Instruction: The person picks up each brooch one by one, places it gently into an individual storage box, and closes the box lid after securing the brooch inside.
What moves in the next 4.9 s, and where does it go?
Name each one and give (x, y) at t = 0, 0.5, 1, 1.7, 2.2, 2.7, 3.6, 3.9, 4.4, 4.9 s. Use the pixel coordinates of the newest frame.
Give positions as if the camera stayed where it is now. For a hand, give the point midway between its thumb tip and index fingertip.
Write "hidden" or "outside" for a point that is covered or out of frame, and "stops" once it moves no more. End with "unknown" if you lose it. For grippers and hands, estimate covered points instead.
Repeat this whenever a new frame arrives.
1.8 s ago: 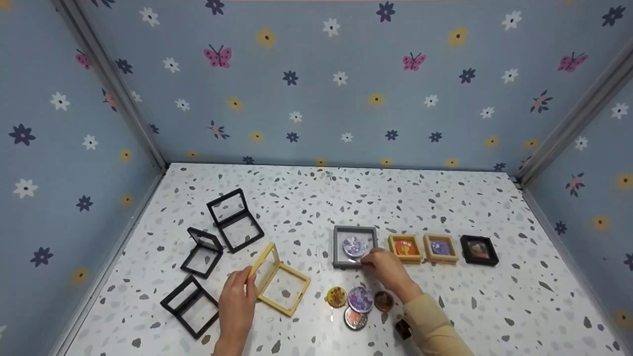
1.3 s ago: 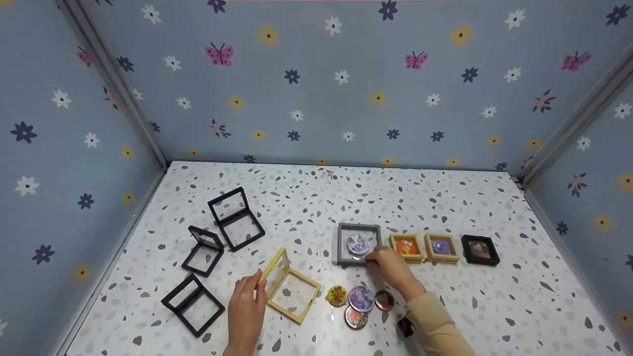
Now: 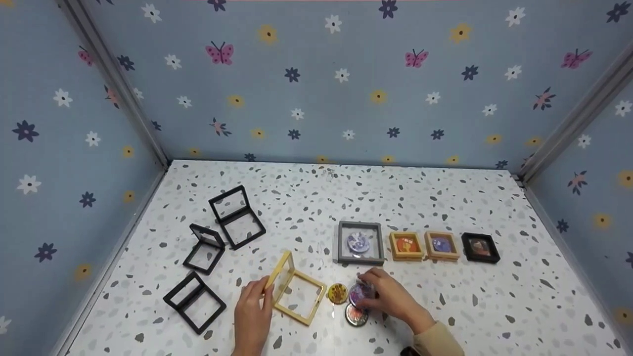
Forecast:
round purple brooch: (361, 296) (362, 295) (360, 295) (341, 285) (313, 288) (299, 292) stops
left hand: (264, 277) (265, 277) (265, 277) (265, 278) (265, 278) (265, 278) (266, 279) (267, 280) (275, 286) (293, 299)
right hand: (349, 285) (347, 291) (349, 290) (331, 281) (302, 284) (290, 288) (293, 284) (306, 281) (313, 285) (313, 287)

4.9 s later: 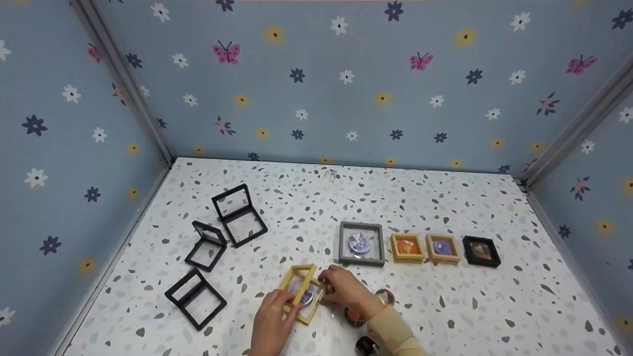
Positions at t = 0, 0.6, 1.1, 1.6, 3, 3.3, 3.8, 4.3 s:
large yellow hinged display box: (302, 292) (301, 291) (300, 292) (299, 292) (299, 293) (300, 285) (300, 274) (299, 265)
round purple brooch: (303, 294) (303, 294) (303, 294) (303, 294) (300, 291) (300, 283) (301, 272) (300, 262)
left hand: (293, 297) (302, 312) (301, 314) (300, 315) (270, 266) (245, 235) (215, 200) (215, 194)
right hand: (314, 286) (313, 286) (312, 285) (312, 284) (306, 295) (307, 289) (304, 281) (299, 271)

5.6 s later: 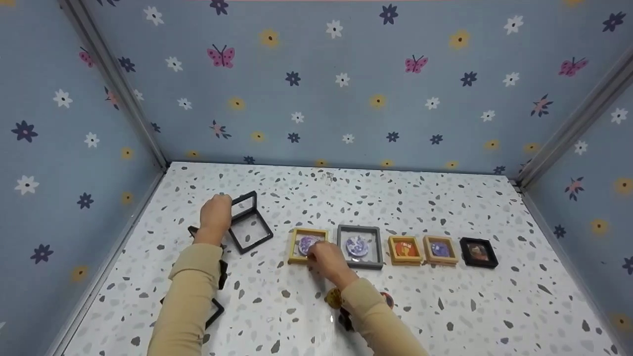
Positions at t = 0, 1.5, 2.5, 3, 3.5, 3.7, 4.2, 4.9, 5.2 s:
large black hinged display box: (248, 223) (259, 265) (283, 281) (291, 290) (296, 297) stops
round dark brooch with orange center: (353, 321) (353, 321) (353, 321) (355, 318) (354, 318) (354, 318) (355, 318) (332, 306) (313, 298)
left hand: (220, 204) (229, 245) (251, 261) (261, 270) (265, 279) stops
right hand: (301, 256) (316, 253) (340, 295) (342, 312) (341, 314) (342, 316) (342, 317) (320, 304) (302, 295)

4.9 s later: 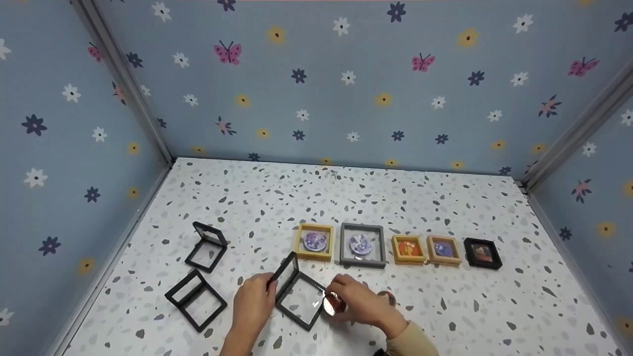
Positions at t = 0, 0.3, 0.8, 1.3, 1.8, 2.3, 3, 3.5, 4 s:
round dark brooch with orange center: (334, 304) (316, 295) (304, 297) stops
left hand: (270, 276) (269, 276) (269, 276) (269, 276) (270, 276) (271, 276) (276, 280) (294, 300) (302, 312)
right hand: (322, 301) (305, 292) (292, 295) (291, 296) (290, 297) (301, 291) (314, 290) stops

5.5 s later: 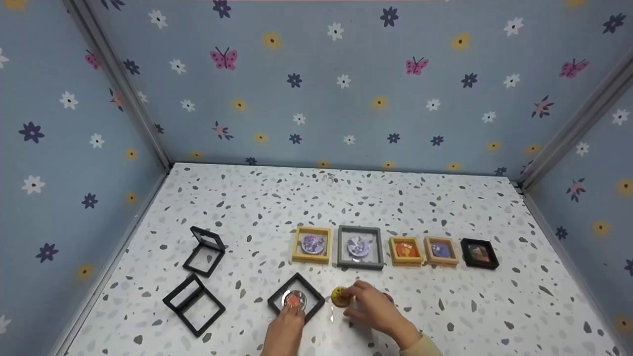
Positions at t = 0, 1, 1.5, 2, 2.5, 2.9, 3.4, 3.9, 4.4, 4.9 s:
large black hinged display box: (296, 299) (281, 287) (272, 275) (267, 265) (267, 252) (269, 244) (270, 238) stops
round dark brooch with orange center: (294, 301) (279, 286) (271, 273) (265, 263) (265, 250) (268, 242) (268, 236) stops
small round brown brooch: hidden (383, 303) (383, 302) (383, 304) (382, 308) (385, 313) (384, 317) stops
left hand: (292, 315) (266, 299) (255, 284) (250, 271) (250, 259) (253, 251) (256, 247) (245, 239) (208, 250) (178, 274)
right hand: (336, 299) (374, 300) (373, 299) (373, 301) (372, 304) (374, 308) (373, 314) stops

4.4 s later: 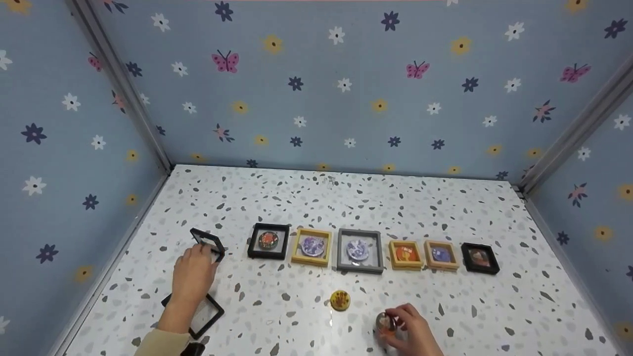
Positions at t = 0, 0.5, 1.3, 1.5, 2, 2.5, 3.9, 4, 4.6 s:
small round brown brooch: (384, 322) (384, 322) (382, 324) (381, 324) (380, 324) (374, 320) (335, 307) (332, 307) (316, 310)
medium black hinged display box: (202, 313) (196, 309) (201, 307) (209, 308) (228, 304) (246, 303) (292, 309) (294, 310) (300, 311)
left hand: (207, 252) (178, 276) (179, 282) (186, 283) (209, 280) (230, 279) (282, 285) (284, 285) (293, 285)

